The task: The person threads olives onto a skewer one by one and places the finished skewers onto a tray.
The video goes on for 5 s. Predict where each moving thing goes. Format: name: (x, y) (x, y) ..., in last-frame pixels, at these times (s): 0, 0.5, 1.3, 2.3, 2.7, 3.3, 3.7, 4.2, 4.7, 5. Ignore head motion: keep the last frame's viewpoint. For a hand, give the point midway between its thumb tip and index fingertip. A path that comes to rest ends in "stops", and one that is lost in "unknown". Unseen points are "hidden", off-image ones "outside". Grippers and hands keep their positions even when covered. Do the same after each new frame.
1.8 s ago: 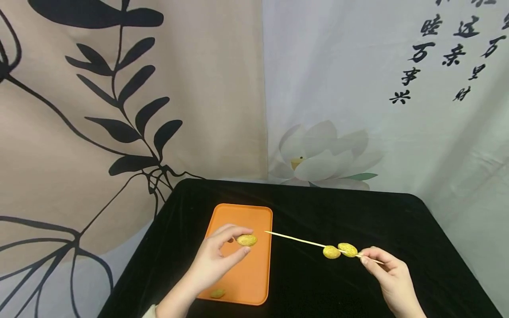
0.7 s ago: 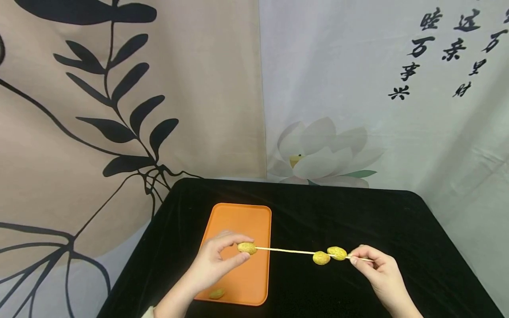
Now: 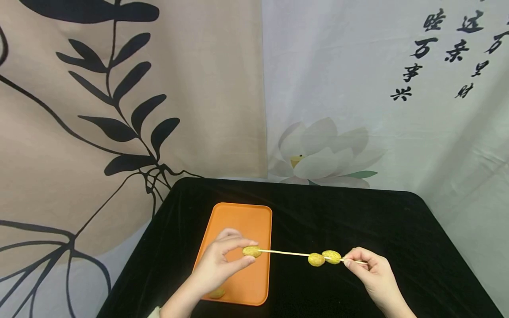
wooden skewer with olives: (310, 255) (309, 257) (304, 256) (297, 259) (294, 257) (292, 257) (290, 259) (294, 262) (296, 261) (292, 264)
yellow-green olive: (251, 252) (255, 253) (252, 247) (263, 253) (266, 254) (270, 254) (274, 257) (283, 261) stops
left hand: (252, 251) (255, 252) (254, 248) (266, 253) (268, 253) (273, 254) (276, 256) (285, 260) (290, 260) (283, 257)
right hand: (338, 260) (338, 263) (334, 265) (327, 271) (325, 270) (323, 271) (323, 273) (327, 277) (327, 276) (321, 275)

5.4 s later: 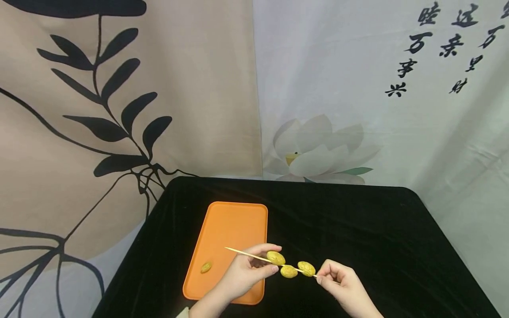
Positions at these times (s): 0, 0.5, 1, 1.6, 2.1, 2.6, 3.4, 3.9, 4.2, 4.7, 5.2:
wooden skewer with olives: (285, 266) (296, 254) (307, 246) (313, 244) (314, 248) (315, 249) (309, 256) (306, 256) (304, 256) (299, 257) (299, 255)
yellow-green olive: (276, 258) (289, 248) (301, 238) (307, 237) (308, 241) (307, 243) (303, 250) (300, 251) (298, 251) (292, 254) (291, 249)
yellow-green olive: (211, 294) (211, 294) (212, 293) (234, 249) (237, 250) (241, 247) (239, 242) stops
left hand: (275, 257) (235, 268) (211, 292) (233, 251) (242, 249) (244, 244) (239, 237) stops
right hand: (312, 278) (324, 271) (333, 263) (342, 261) (344, 264) (344, 264) (340, 269) (337, 269) (334, 270) (328, 273) (327, 269)

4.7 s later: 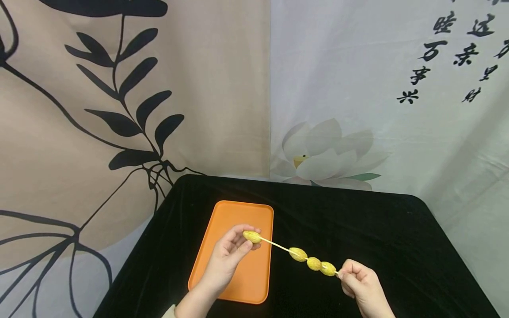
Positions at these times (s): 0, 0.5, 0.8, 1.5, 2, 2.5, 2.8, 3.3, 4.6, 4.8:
yellow-green olive: (298, 254) (297, 250) (297, 249) (296, 252) (295, 249) stops

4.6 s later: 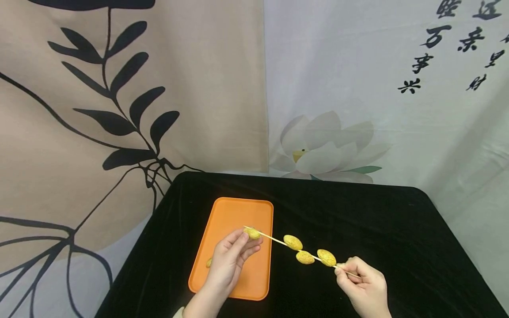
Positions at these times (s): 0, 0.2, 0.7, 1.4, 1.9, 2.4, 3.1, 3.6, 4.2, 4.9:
wooden skewer with olives: (303, 253) (303, 254) (296, 254) (296, 253) (300, 250) (316, 250) (315, 246) (309, 244) (308, 244) (311, 246)
yellow-green olive: (293, 242) (293, 244) (286, 244) (287, 242) (292, 241) (310, 241) (306, 238) (300, 237) (299, 237) (302, 240)
yellow-green olive: (252, 233) (252, 234) (263, 238) (269, 240) (274, 241) (294, 239) (290, 238) (283, 238) (282, 239) (285, 244)
yellow-green olive: (209, 262) (209, 262) (209, 262) (209, 262) (209, 262) (213, 261) (227, 240) (237, 235) (243, 235) (242, 234)
left hand: (246, 231) (249, 232) (257, 235) (265, 237) (261, 237) (212, 255) (224, 236) (237, 233) (242, 232) (239, 227)
right hand: (333, 271) (333, 274) (326, 279) (326, 278) (329, 267) (342, 271) (340, 262) (336, 258) (337, 257) (342, 258)

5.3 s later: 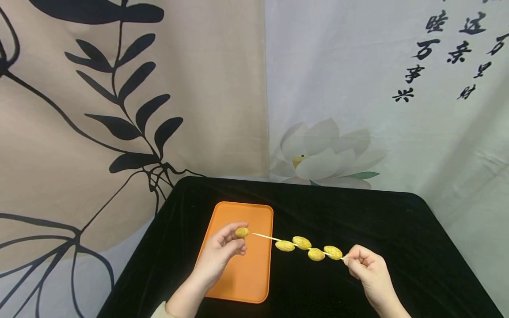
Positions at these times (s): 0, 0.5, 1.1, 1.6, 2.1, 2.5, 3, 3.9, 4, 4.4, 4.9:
yellow-green olive: (285, 246) (286, 246) (285, 248) (288, 246) (291, 250) (292, 251) (293, 250) (294, 251) stops
yellow-green olive: (242, 232) (247, 238) (244, 236) (247, 237) (249, 242) (248, 241) (248, 238) (250, 242) (250, 243) (249, 247) (251, 243)
left hand: (242, 231) (246, 235) (245, 235) (247, 235) (248, 242) (248, 238) (250, 238) (250, 242) (250, 243) (250, 248) (251, 244)

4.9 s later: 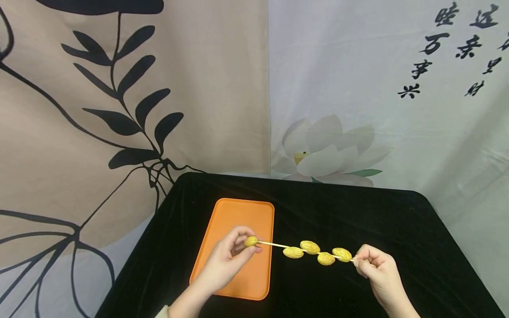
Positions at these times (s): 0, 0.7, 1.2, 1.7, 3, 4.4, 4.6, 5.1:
wooden skewer with olives: (317, 254) (318, 252) (316, 252) (313, 252) (308, 256) (303, 255) stops
yellow-green olive: (309, 247) (310, 246) (308, 247) (306, 245) (300, 249) (294, 250) (292, 250) (292, 255)
yellow-green olive: (293, 253) (294, 251) (292, 251) (290, 250) (283, 254) (278, 250) stops
right hand: (349, 262) (350, 263) (348, 262) (346, 261) (340, 266) (332, 266) stops

